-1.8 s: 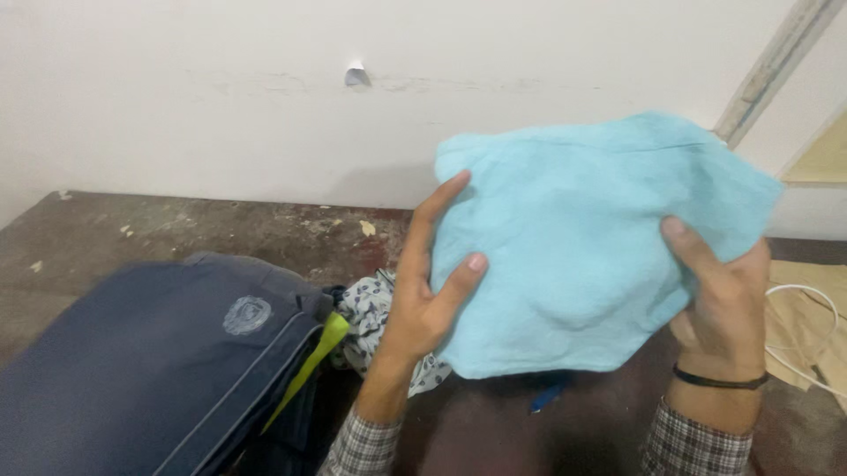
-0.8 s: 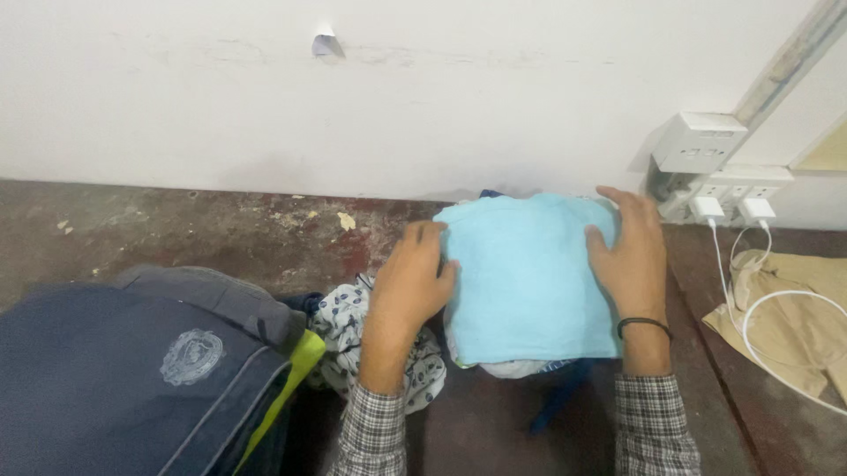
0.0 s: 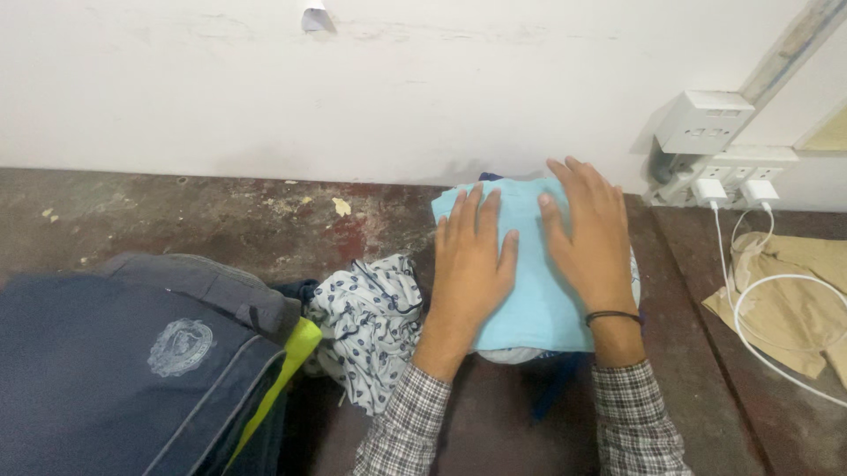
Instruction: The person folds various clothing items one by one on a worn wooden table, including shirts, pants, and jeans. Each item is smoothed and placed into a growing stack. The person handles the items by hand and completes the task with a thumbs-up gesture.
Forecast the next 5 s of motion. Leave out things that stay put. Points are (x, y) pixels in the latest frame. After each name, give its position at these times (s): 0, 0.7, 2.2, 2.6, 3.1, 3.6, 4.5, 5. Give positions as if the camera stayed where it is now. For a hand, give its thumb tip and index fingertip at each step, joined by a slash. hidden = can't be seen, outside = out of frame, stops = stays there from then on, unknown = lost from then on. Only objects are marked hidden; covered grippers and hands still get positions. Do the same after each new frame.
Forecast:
navy folded shorts with crest: (112, 383) (112, 383) (134, 377) (128, 332) (136, 366) (189, 272) (506, 128) (571, 117)
left hand: (511, 239)/(491, 195) (496, 243)/(483, 207) (428, 317)/(428, 298) (427, 318)/(429, 300) (432, 314)/(430, 296) (426, 313)/(423, 287) (450, 318)/(462, 306) (393, 264)/(364, 221)
right hand: (542, 206)/(551, 172) (525, 221)/(531, 195) outside outside/(44, 449) outside (211, 358)/(219, 323) (567, 245)/(573, 190) (637, 219)/(655, 182)

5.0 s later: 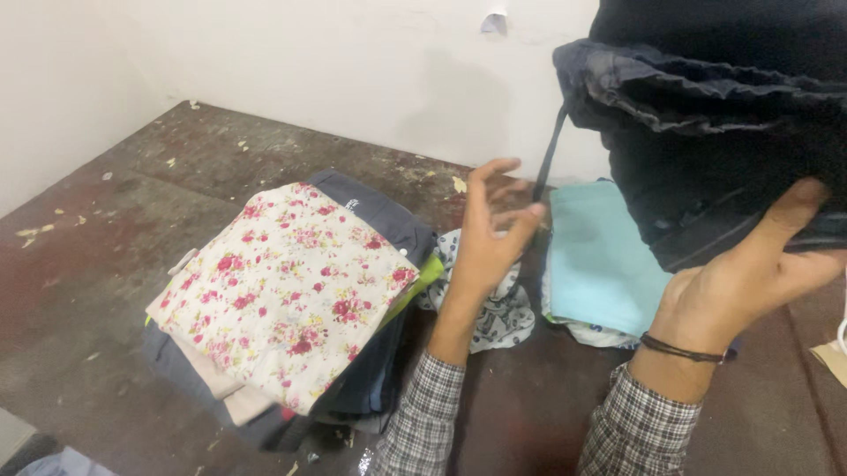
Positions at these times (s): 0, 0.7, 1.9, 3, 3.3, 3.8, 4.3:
navy folded shorts with crest: (721, 126) (674, 130) (574, 229) (708, 223) (639, 261) (642, 250) (646, 263)
left hand: (537, 210)/(516, 174) (563, 219)/(564, 180) (476, 211)/(503, 210) (626, 191)/(632, 194) (595, 223)/(587, 238) (588, 221)/(586, 223) (651, 209)/(632, 165)
right hand: (788, 197)/(809, 176) (714, 185)/(762, 181) (706, 229)/(641, 200) (811, 238)/(801, 224) (723, 250)/(738, 222) (723, 240)/(752, 206) (707, 217)/(743, 176)

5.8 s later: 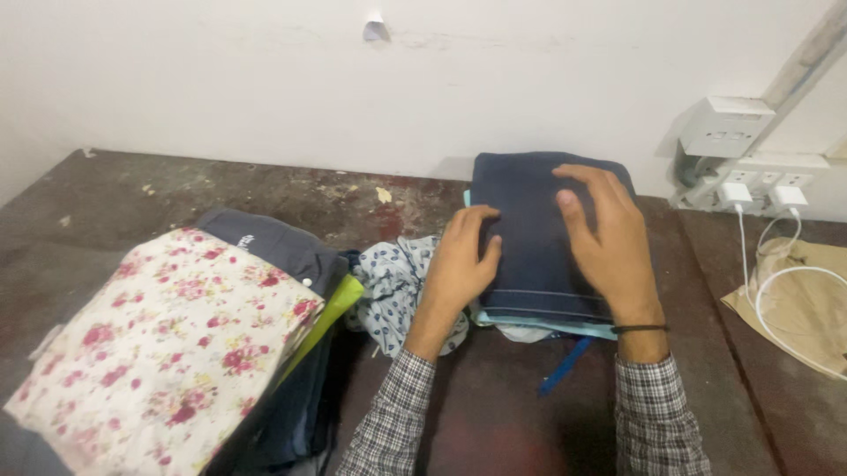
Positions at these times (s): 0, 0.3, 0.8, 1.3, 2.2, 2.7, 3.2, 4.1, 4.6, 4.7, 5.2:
white and pink floral folded garment: (165, 350) (165, 350) (165, 350) (205, 347) (284, 318) (387, 222) (454, 201) (529, 254) (565, 249) (581, 237) (589, 247)
left hand: (496, 238)/(491, 210) (415, 248)/(408, 215) (92, 340)/(55, 304) (152, 337)/(119, 310) (193, 318)/(170, 279) (271, 280)/(224, 249) (355, 241)/(321, 195) (430, 262)/(351, 188) (465, 267)/(482, 242) (466, 252)/(475, 210) (528, 217)/(498, 171)
right hand: (562, 191)/(561, 171) (430, 231)/(425, 205) (247, 328)/(250, 278) (260, 335)/(266, 273) (310, 297)/(306, 248) (387, 246)/(387, 175) (457, 255)/(471, 170) (561, 254)/(602, 162) (597, 239)/(655, 160) (623, 228)/(696, 149) (634, 223)/(673, 181)

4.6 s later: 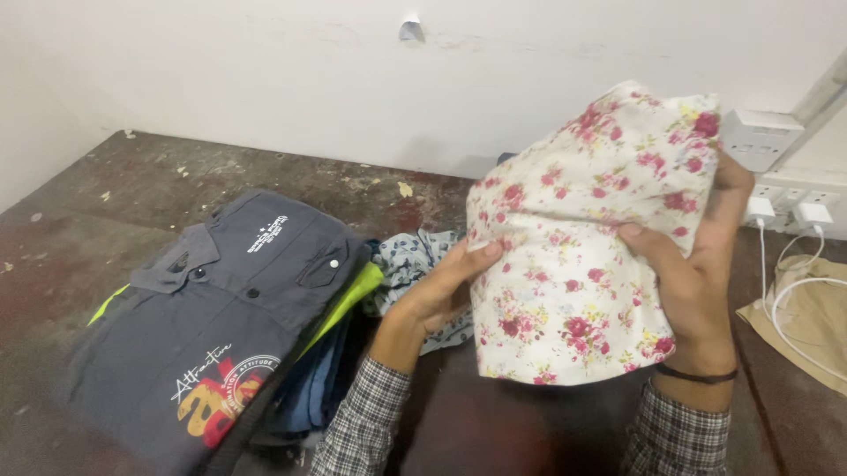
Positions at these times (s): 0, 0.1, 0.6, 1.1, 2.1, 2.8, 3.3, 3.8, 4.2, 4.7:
white and pink floral folded garment: (589, 241) (607, 229) (610, 241) (590, 238) (581, 230) stops
dark grey printed collared shirt: (212, 331) (212, 331) (212, 331) (212, 331) (212, 331) (212, 331) (212, 331) (212, 331) (247, 328) (218, 328)
left hand: (496, 247)/(509, 227) (500, 231)/(506, 194) (557, 205)/(530, 158) (550, 202)/(524, 154) (586, 219)/(576, 178) (562, 224)/(563, 193) (388, 243)/(372, 208) (375, 285)/(346, 221) (360, 252)/(339, 230) (276, 215)/(255, 181)
right hand: (632, 228)/(699, 153) (659, 219)/(742, 145) (661, 220)/(704, 181) (652, 217)/(672, 187) (605, 210)/(624, 170) (588, 218)/(602, 184) (582, 218)/(595, 186) unknown

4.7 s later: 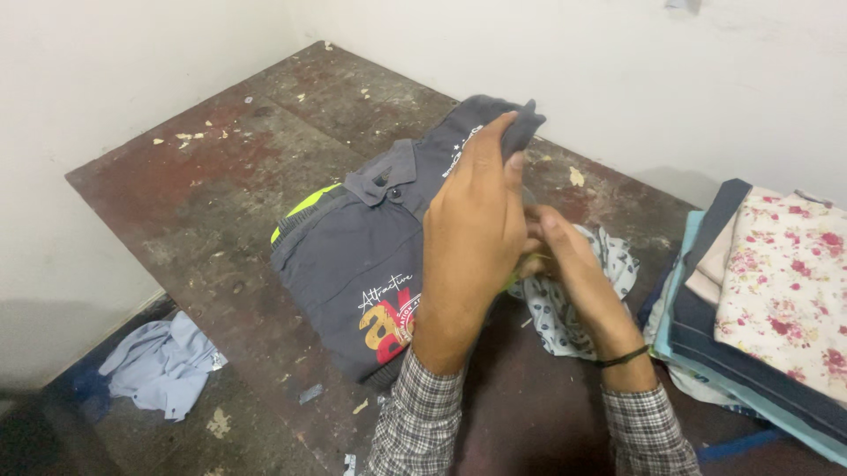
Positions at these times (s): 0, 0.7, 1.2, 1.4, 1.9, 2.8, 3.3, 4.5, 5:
dark grey printed collared shirt: (404, 245) (715, 227) (761, 243) (738, 231) (685, 225) outside outside (825, 294) (810, 283)
left hand: (519, 157)/(508, 117) (629, 192)/(606, 140) (609, 180)/(602, 144) (578, 157)/(565, 109) (566, 153)/(554, 101) (822, 217)/(829, 138) outside outside outside
right hand: (552, 215)/(516, 212) (787, 174)/(690, 138) outside/(802, 180) outside (776, 233)/(815, 187) outside outside outside outside

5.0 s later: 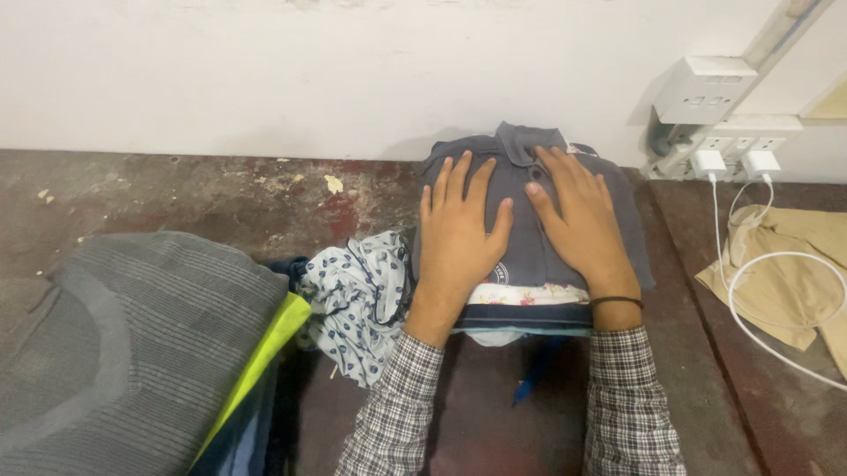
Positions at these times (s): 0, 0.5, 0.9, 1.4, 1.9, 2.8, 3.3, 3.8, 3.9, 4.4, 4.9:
grey striped V-neck sweater: (126, 357) (126, 357) (126, 357) (126, 357) (118, 408) (280, 277) (445, 197) (473, 199) (461, 203) (427, 229) (508, 245)
left hand: (508, 206)/(488, 162) (477, 219)/(468, 182) (258, 309)/(230, 264) (274, 341)/(219, 283) (119, 306)/(95, 265) (288, 366)/(288, 290) (199, 279)/(205, 231) (289, 257)/(330, 232) (268, 264)/(279, 225) (148, 273)/(126, 224) (272, 265)/(277, 217)
right hand: (531, 189)/(542, 150) (519, 203)/(523, 165) (286, 242)/(282, 211) (246, 299)/(237, 265) (251, 294)/(253, 263) (333, 268)/(321, 218) (476, 172)/(441, 142) (523, 169)/(493, 135) (536, 166)/(508, 130) (520, 222)/(531, 170) (601, 217)/(621, 168)

